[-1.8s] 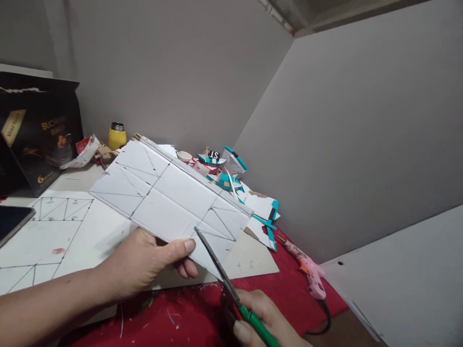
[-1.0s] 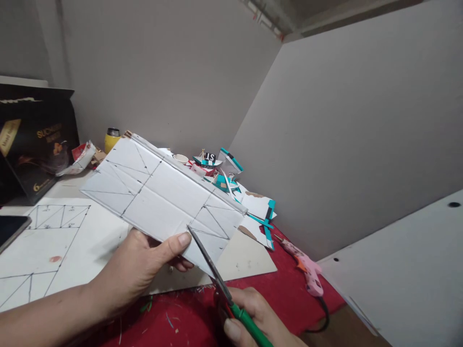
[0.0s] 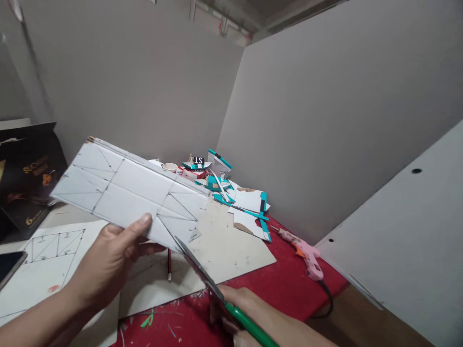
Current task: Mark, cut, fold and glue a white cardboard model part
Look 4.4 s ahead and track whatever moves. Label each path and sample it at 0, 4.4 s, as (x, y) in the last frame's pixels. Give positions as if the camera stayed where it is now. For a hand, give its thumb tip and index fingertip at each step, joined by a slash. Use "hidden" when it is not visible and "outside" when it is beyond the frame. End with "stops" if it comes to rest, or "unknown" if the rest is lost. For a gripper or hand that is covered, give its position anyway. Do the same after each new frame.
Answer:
white cardboard piece with drawn lines: (133, 192) (159, 200)
left hand: (157, 216)/(162, 239) (185, 256)/(184, 268)

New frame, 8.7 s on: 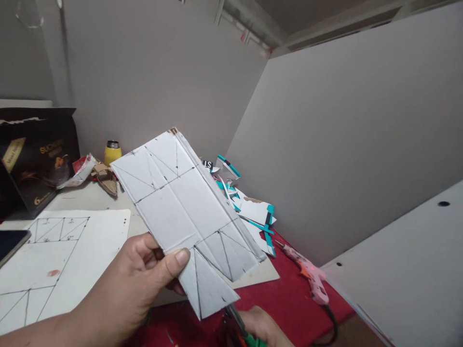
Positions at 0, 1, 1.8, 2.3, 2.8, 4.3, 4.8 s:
white cardboard piece with drawn lines: (182, 212) (164, 195) (161, 205) (163, 205) (148, 191) (155, 182) (114, 158)
large scissors with green and red handles: (237, 323) hidden (264, 259) (266, 249) hidden (272, 255) (241, 274)
white triangular cardboard offcut: hidden hidden (207, 268) (209, 269) hidden outside hidden
left hand: (195, 249)/(207, 251) (180, 225)/(179, 235) (192, 254)/(189, 275) (188, 254)/(187, 277) (167, 220)/(169, 230) (189, 236)/(180, 236) (170, 215)/(164, 216)

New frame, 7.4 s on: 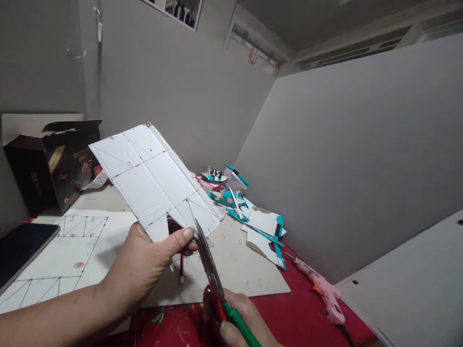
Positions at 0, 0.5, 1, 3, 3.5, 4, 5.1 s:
white cardboard piece with drawn lines: (153, 184) (153, 184) (152, 182) (157, 195) (164, 205) (166, 203) (169, 195)
large scissors with green and red handles: (216, 286) (215, 287) (214, 287) hidden (222, 288) (222, 287) (311, 278)
left hand: (196, 226)/(192, 232) (194, 227)/(193, 231) (194, 226)/(193, 231) (191, 221)/(188, 231) (196, 229)/(193, 243) (197, 228)/(193, 249) (191, 218)/(191, 218)
right hand: (220, 333)/(211, 323) (215, 322)/(213, 330) (211, 321)/(209, 331) unknown

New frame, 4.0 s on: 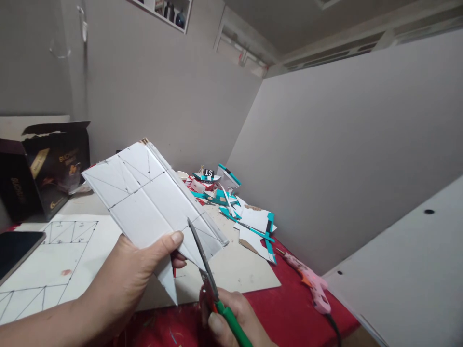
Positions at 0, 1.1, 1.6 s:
white cardboard piece with drawn lines: (153, 205) (155, 198) (193, 218)
large scissors with green and red handles: (211, 286) (293, 272) (254, 232)
left hand: (183, 229)/(181, 250) (178, 219)/(179, 220) (198, 249)/(203, 248)
right hand: (209, 320)/(215, 329) (261, 285)/(253, 283) (223, 255)/(224, 255)

